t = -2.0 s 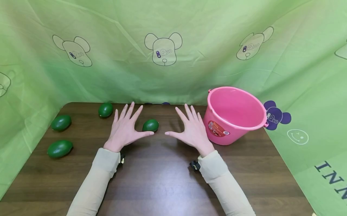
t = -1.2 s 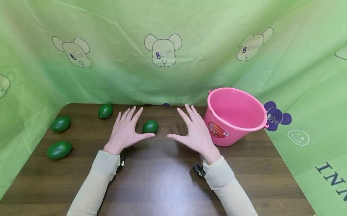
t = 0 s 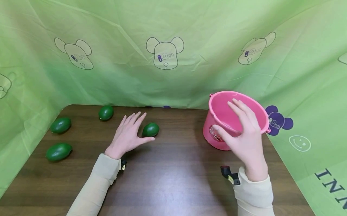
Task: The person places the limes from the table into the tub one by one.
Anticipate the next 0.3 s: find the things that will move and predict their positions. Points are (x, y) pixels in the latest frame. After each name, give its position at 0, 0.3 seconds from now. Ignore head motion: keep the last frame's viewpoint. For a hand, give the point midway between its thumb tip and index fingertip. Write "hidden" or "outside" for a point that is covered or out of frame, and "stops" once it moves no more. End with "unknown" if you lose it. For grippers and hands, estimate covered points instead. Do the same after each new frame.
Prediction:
right hand: (230, 116) (240, 117)

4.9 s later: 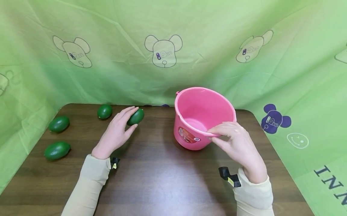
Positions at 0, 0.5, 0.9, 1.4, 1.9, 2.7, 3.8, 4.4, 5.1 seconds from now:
pink plastic bucket: (204, 118) (199, 120) (190, 121) (178, 128) (170, 135) (165, 139) stops
green lime: (136, 116) (132, 114) (127, 110) (124, 107) (125, 108) (126, 108) (127, 109) (129, 109) (132, 112)
left hand: (147, 116) (143, 114) (139, 111) (134, 108) (135, 109) (136, 110) (137, 111) (138, 111) (142, 115)
right hand: (218, 136) (214, 139) (205, 144) (195, 151) (188, 158) (176, 168) unknown

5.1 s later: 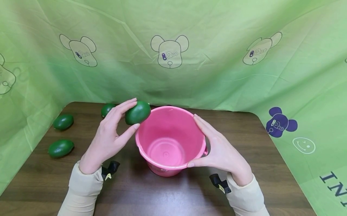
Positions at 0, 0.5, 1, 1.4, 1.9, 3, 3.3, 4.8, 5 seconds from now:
green lime: (138, 113) (140, 115) (144, 118) (146, 119) (151, 124) (158, 136) (158, 137) (174, 143) (174, 143)
left hand: (147, 116) (149, 118) (153, 121) (156, 121) (159, 128) (168, 137) (169, 138) (170, 142) (170, 142)

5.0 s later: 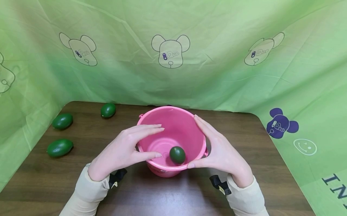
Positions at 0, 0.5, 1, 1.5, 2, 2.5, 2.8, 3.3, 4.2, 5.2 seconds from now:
left hand: (171, 143) (171, 143) (170, 142) (168, 139) (162, 131) (153, 124) (148, 121) (139, 115) (132, 108) (124, 98)

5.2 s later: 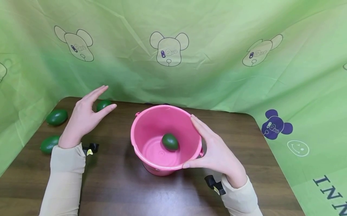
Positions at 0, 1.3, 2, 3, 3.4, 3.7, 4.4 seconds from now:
left hand: (121, 96) (122, 97) (124, 99) (123, 102) (122, 102) (119, 103) (119, 105)

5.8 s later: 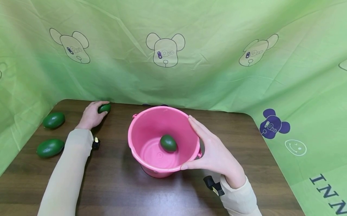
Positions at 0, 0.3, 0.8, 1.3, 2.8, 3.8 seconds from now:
green lime: (104, 108) (104, 107) (105, 105) (106, 101) (108, 96) (109, 93)
left hand: (117, 107) (117, 105) (117, 102) (119, 99) (121, 94) (123, 92)

